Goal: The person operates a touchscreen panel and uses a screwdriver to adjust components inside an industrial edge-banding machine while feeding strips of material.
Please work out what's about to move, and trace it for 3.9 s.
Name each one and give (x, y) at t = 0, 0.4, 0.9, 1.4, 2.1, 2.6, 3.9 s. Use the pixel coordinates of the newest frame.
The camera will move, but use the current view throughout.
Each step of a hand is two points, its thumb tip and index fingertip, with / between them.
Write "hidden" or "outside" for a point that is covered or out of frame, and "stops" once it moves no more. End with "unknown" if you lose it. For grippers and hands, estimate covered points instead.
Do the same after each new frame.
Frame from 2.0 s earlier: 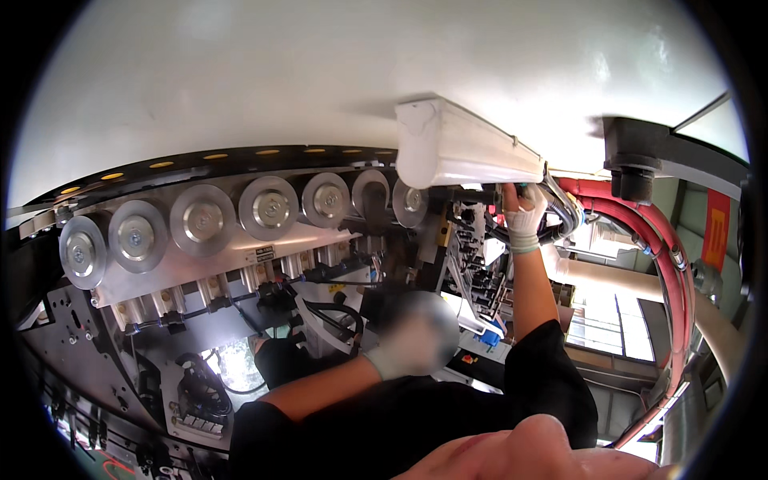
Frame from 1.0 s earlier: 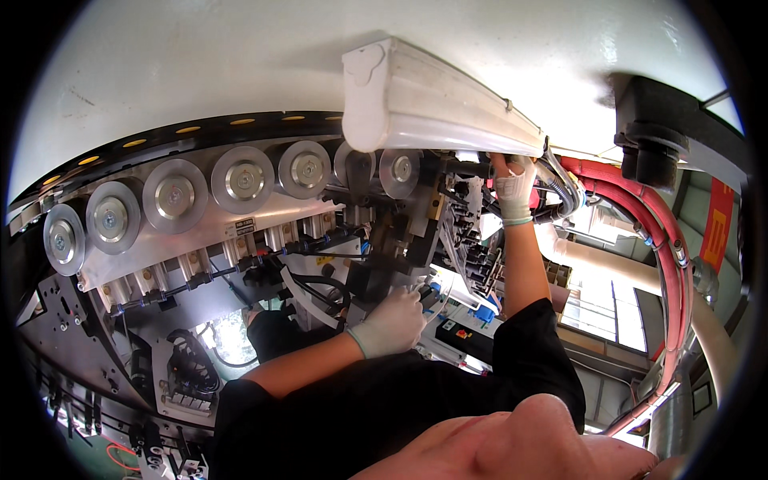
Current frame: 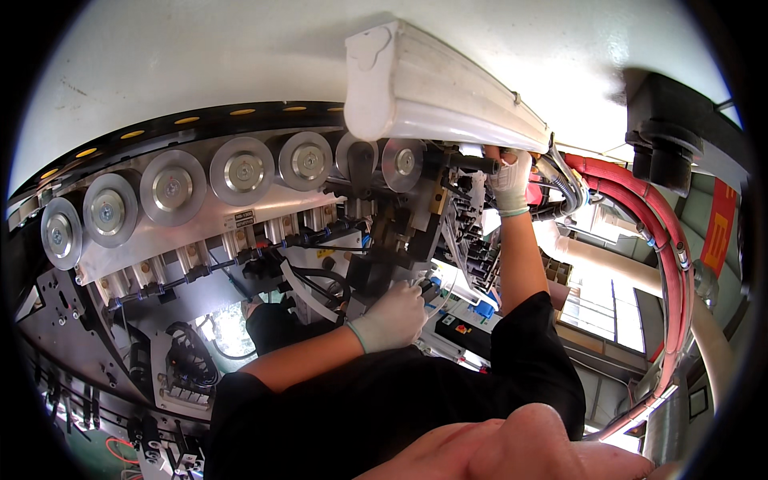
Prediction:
left hand: (416, 325)/(405, 320) (419, 322)/(408, 319) (417, 323)/(407, 321) (417, 324)/(407, 321) (419, 323)/(433, 304) (418, 325)/(409, 322) (419, 325)/(410, 322)

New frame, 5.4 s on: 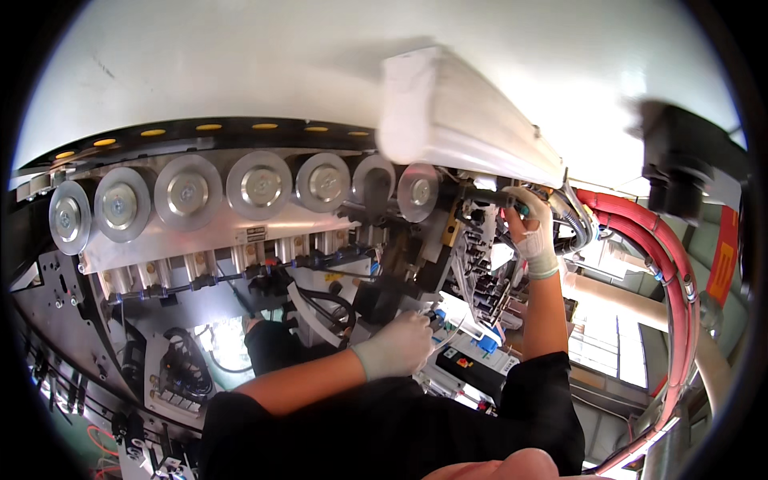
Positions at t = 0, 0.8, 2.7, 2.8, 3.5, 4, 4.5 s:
short white edge-band strip: hidden (414, 298) (443, 361) (450, 373) (495, 335) (503, 317) (500, 300)
short white edge-band strip: hidden (481, 306) (441, 360) (456, 368) (494, 342) (500, 323) (499, 307)
blue and white feeder stand: hidden (441, 297) (441, 297) (441, 297) (431, 306) (429, 295) (435, 274)
long brown edge-band strip: hidden hidden (465, 277) (465, 277) (451, 307) (450, 289) (446, 278)
left hand: (422, 359)/(413, 355) (405, 338)/(396, 326) (448, 369)/(439, 368) (448, 370)/(442, 366) (492, 356)/(496, 351) (501, 320)/(504, 310) (504, 303)/(508, 291)
right hand: (509, 206)/(506, 192) (502, 336)/(497, 325) (433, 380)/(429, 374) (446, 385)/(442, 387) (488, 342)/(487, 341) (496, 323)/(494, 320) (493, 313)/(490, 311)

